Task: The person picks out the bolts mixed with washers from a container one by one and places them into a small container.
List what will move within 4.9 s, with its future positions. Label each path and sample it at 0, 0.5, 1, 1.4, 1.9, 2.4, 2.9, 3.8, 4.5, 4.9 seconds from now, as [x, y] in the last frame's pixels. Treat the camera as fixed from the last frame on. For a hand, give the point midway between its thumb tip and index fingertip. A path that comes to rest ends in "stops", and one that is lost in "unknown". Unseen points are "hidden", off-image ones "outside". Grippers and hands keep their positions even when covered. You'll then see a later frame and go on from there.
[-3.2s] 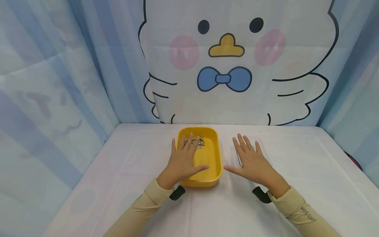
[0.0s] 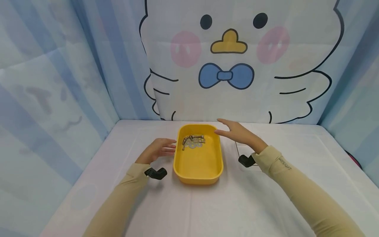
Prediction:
short silver bolt: [202, 142] [202, 142] [202, 142] [202, 142] [202, 142] [200, 144] [199, 145] [198, 145] [196, 145] [194, 143]
right hand: [217, 126] [207, 126] [198, 127] [197, 131] [198, 136] [201, 140] [198, 142] stops

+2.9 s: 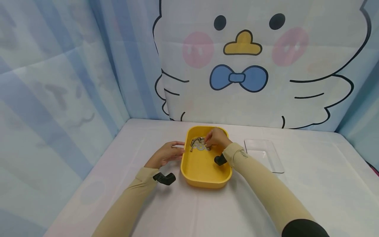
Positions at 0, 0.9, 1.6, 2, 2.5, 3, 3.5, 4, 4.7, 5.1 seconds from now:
short silver bolt: [208, 147] [207, 148] [205, 148] [202, 146] [200, 143] [197, 141] [200, 140] [209, 137] [239, 132] [252, 134]
right hand: [207, 144] [206, 146] [204, 146] [205, 146] [202, 144] [199, 140] [202, 138] [212, 136] [241, 132] [254, 133]

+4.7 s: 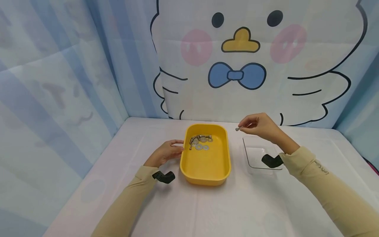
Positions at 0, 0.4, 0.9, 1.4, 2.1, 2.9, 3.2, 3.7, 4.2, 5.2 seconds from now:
short silver bolt: [237, 129] [250, 130] [258, 135] [263, 140] [265, 143] [251, 158] [251, 158] [251, 158] [251, 158] hidden
right hand: [239, 130] [252, 131] [260, 135] [265, 139] [266, 141] [265, 137] [264, 136] [256, 131] [239, 126] [210, 128]

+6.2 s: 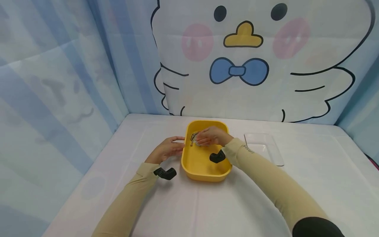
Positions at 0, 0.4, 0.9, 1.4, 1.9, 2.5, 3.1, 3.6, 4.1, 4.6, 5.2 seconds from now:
short silver bolt: [191, 144] [191, 144] [191, 144] [191, 144] [189, 145] [189, 145] [189, 144] [190, 141] [191, 139] [196, 136] [213, 136]
right hand: [198, 136] [196, 139] [193, 139] [192, 140] [191, 140] [189, 141] [190, 139] [191, 136] [192, 133] [198, 134] [213, 133]

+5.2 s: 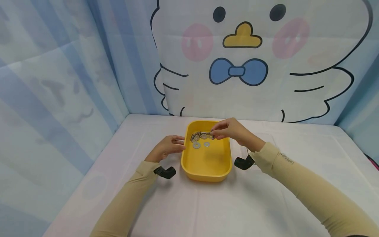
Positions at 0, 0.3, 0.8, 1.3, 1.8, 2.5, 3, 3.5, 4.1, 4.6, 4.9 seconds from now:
short silver bolt: [212, 136] [224, 133] [235, 130] [249, 129] [264, 128] [271, 130] [271, 133] [268, 135] [266, 137] [259, 148] [259, 148]
right hand: [212, 133] [222, 128] [235, 125] [249, 124] [262, 123] [270, 127] [269, 129] stops

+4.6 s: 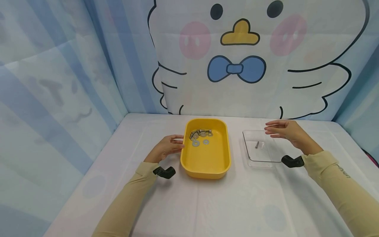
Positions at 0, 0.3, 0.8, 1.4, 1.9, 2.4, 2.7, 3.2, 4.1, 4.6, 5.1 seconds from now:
right hand: [265, 126] [265, 126] [261, 121] [248, 113] [238, 111] [228, 110] [222, 109] [212, 112] [203, 122] [198, 129] [196, 132]

